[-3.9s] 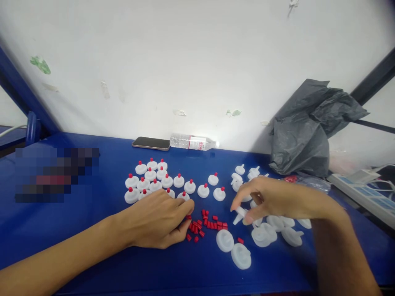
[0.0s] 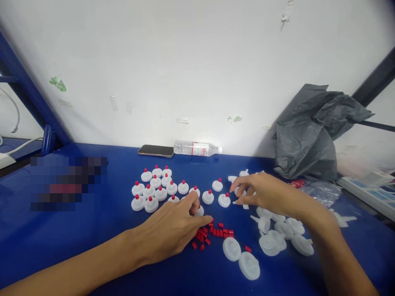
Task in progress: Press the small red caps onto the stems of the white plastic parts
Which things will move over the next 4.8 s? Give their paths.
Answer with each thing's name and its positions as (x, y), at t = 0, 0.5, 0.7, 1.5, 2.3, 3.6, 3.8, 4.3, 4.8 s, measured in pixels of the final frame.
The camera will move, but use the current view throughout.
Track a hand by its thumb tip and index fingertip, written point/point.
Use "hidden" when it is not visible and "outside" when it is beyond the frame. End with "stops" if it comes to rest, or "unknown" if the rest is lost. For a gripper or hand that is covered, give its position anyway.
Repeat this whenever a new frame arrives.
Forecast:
white plastic stemmed part: (241, 194) (242, 199) (239, 196) (222, 199) (211, 199) (239, 193) (235, 195) stops
small red cap: hidden (206, 222) (206, 222) (204, 209) (200, 205) (237, 185) (234, 188) (237, 191) (237, 191)
left hand: (196, 221)/(213, 221) (201, 222)/(206, 219) (201, 222)/(205, 220) (199, 212)/(209, 210) (194, 201)/(205, 206) (199, 224)/(215, 220) (199, 225)/(214, 222) (199, 225)/(202, 226) (199, 225)/(200, 226)
right hand: (237, 202)/(232, 196) (240, 207)/(228, 194) (235, 205)/(227, 192) (220, 210)/(214, 195) (207, 214)/(201, 196) (231, 189)/(233, 191) (229, 187)/(230, 190) (231, 182)/(226, 178) (235, 183)/(230, 178)

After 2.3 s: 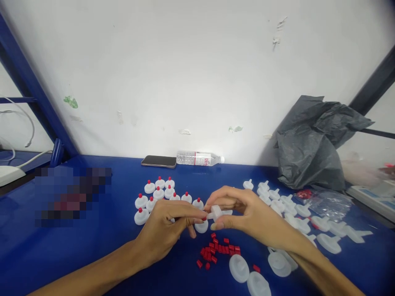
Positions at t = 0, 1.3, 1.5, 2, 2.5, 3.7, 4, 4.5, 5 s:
white plastic stemmed part: (215, 213) (243, 204) (238, 207) stops
white plastic stemmed part: (231, 191) (231, 191) (231, 191) (231, 191) (235, 192) (220, 197) (214, 206) (216, 211) (217, 217)
small red cap: (204, 218) (240, 195) (238, 199) (240, 202) stops
small red cap: hidden hidden hidden (207, 239) (206, 237) (204, 218) (204, 214) (206, 217) (206, 225)
left hand: (199, 214)/(210, 219) (204, 238)/(221, 233) (204, 239)/(220, 235) (204, 239)/(207, 239) (203, 239)/(205, 240) (200, 219)/(209, 216) (201, 219)/(208, 209) (200, 221)/(209, 212) (191, 221)/(210, 220)
right hand: (212, 227)/(206, 208) (236, 200)/(237, 201) (233, 198)/(234, 201) (235, 192)/(230, 188) (239, 193)/(234, 188) (221, 206)/(231, 207) (215, 217)/(224, 215) (217, 227)/(221, 208) (216, 235)/(206, 214)

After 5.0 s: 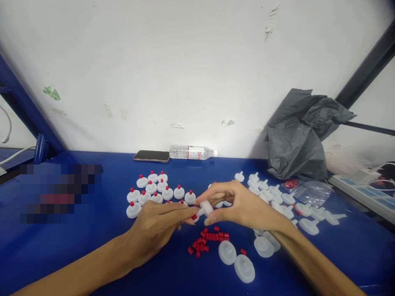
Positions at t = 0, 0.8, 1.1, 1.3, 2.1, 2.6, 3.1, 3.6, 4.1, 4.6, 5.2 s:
white plastic stemmed part: (206, 208) (204, 211) (225, 175) (228, 175) (220, 184) stops
white plastic stemmed part: hidden hidden (237, 194) (237, 194) (237, 194) (236, 190) (237, 175) (237, 174) (236, 175) (232, 175) (233, 173)
small red cap: (195, 215) (198, 211) (219, 172) (225, 169) (222, 178) stops
left hand: (181, 213)/(199, 211) (192, 214)/(197, 212) (192, 218)/(202, 216) (197, 234)/(205, 230) (201, 239)/(202, 242) (201, 238)/(202, 245) (190, 250)/(198, 247) (189, 249)/(196, 247) (197, 240)/(187, 243) (184, 213)/(186, 230) (181, 196)/(188, 230)
right hand: (204, 224)/(195, 205) (202, 228)/(190, 207) (218, 177)/(217, 174) (222, 172)/(224, 173) (228, 178)/(224, 174) (233, 183)/(236, 188) (234, 169)/(235, 172) (228, 169)/(229, 174) (227, 171)/(226, 176) (226, 169)/(226, 177) (227, 166)/(229, 176)

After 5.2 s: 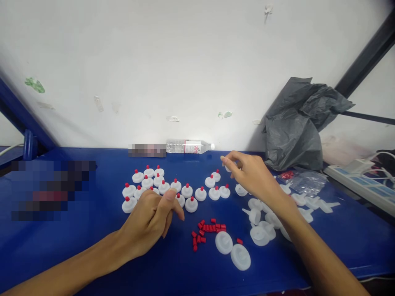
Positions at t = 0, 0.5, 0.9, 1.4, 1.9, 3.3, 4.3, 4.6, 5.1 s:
white plastic stemmed part: (229, 165) (229, 166) (229, 166) (229, 168) (228, 169) (227, 164) (199, 197) (199, 195) (198, 194)
left hand: (175, 190)/(184, 222) (184, 201)/(182, 234) (177, 193)/(177, 232) (177, 190)/(171, 232) (189, 219)/(175, 227) (186, 194)/(195, 193) (189, 195)/(193, 194) (189, 195)/(193, 193) (192, 199)/(193, 195)
right hand: (223, 158)/(225, 169) (223, 158)/(224, 169) (222, 159)/(225, 171) (221, 161)/(224, 171) (220, 162)/(223, 171) (222, 159)/(230, 176) (193, 212)/(189, 196) (194, 208)/(191, 193) (194, 209)/(192, 192)

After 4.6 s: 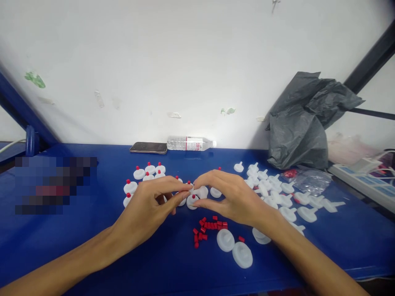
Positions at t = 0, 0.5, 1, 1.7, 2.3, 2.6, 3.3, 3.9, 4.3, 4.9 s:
white plastic stemmed part: (201, 192) (200, 191) (200, 194) (212, 176) (220, 162) (232, 162) (228, 175) (228, 175) (228, 175) hidden
white plastic stemmed part: (238, 168) (238, 168) (238, 168) (238, 168) (238, 168) (238, 167) (238, 167) (240, 156) (233, 153) (208, 178)
small red cap: (190, 192) (191, 195) (192, 195) (209, 175) (221, 161) (233, 157) (230, 170) (230, 170) (230, 170) hidden
left hand: (191, 192)/(194, 190) (193, 197)/(195, 193) (193, 196)/(193, 196) (196, 225)/(206, 196) (174, 204)/(162, 218) (159, 204)/(146, 219) (146, 209)/(155, 217) (193, 219)/(177, 230) (189, 204)/(174, 220) (194, 213)/(177, 229)
right hand: (195, 205)/(193, 190) (196, 206)/(193, 189) (194, 205)/(190, 189) (186, 214)/(186, 210) (216, 165)/(217, 163) (230, 159)/(233, 161) (242, 164)/(243, 165) (240, 154)/(242, 154) (232, 150)/(234, 150) (202, 192)/(204, 173)

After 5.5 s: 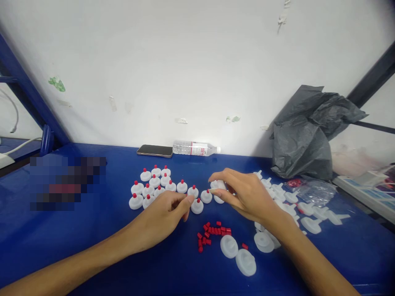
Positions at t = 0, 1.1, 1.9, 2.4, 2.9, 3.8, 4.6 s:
white plastic stemmed part: (217, 187) (207, 194) (205, 197) (198, 207) (219, 174) (191, 168) (191, 168)
small red cap: hidden (197, 197) hidden hidden (218, 171) hidden (191, 164)
left hand: (195, 198)/(182, 222) (198, 195)/(199, 197) (199, 206)/(204, 184) (202, 215)/(204, 210) (198, 195)/(202, 208) (199, 241)/(203, 240) (198, 210)/(203, 212)
right hand: (212, 191)/(211, 183) (202, 207)/(207, 190) (200, 212)/(196, 192) (195, 217)/(189, 199) (215, 175)/(212, 171) (243, 168)/(243, 170) (239, 192)/(238, 188)

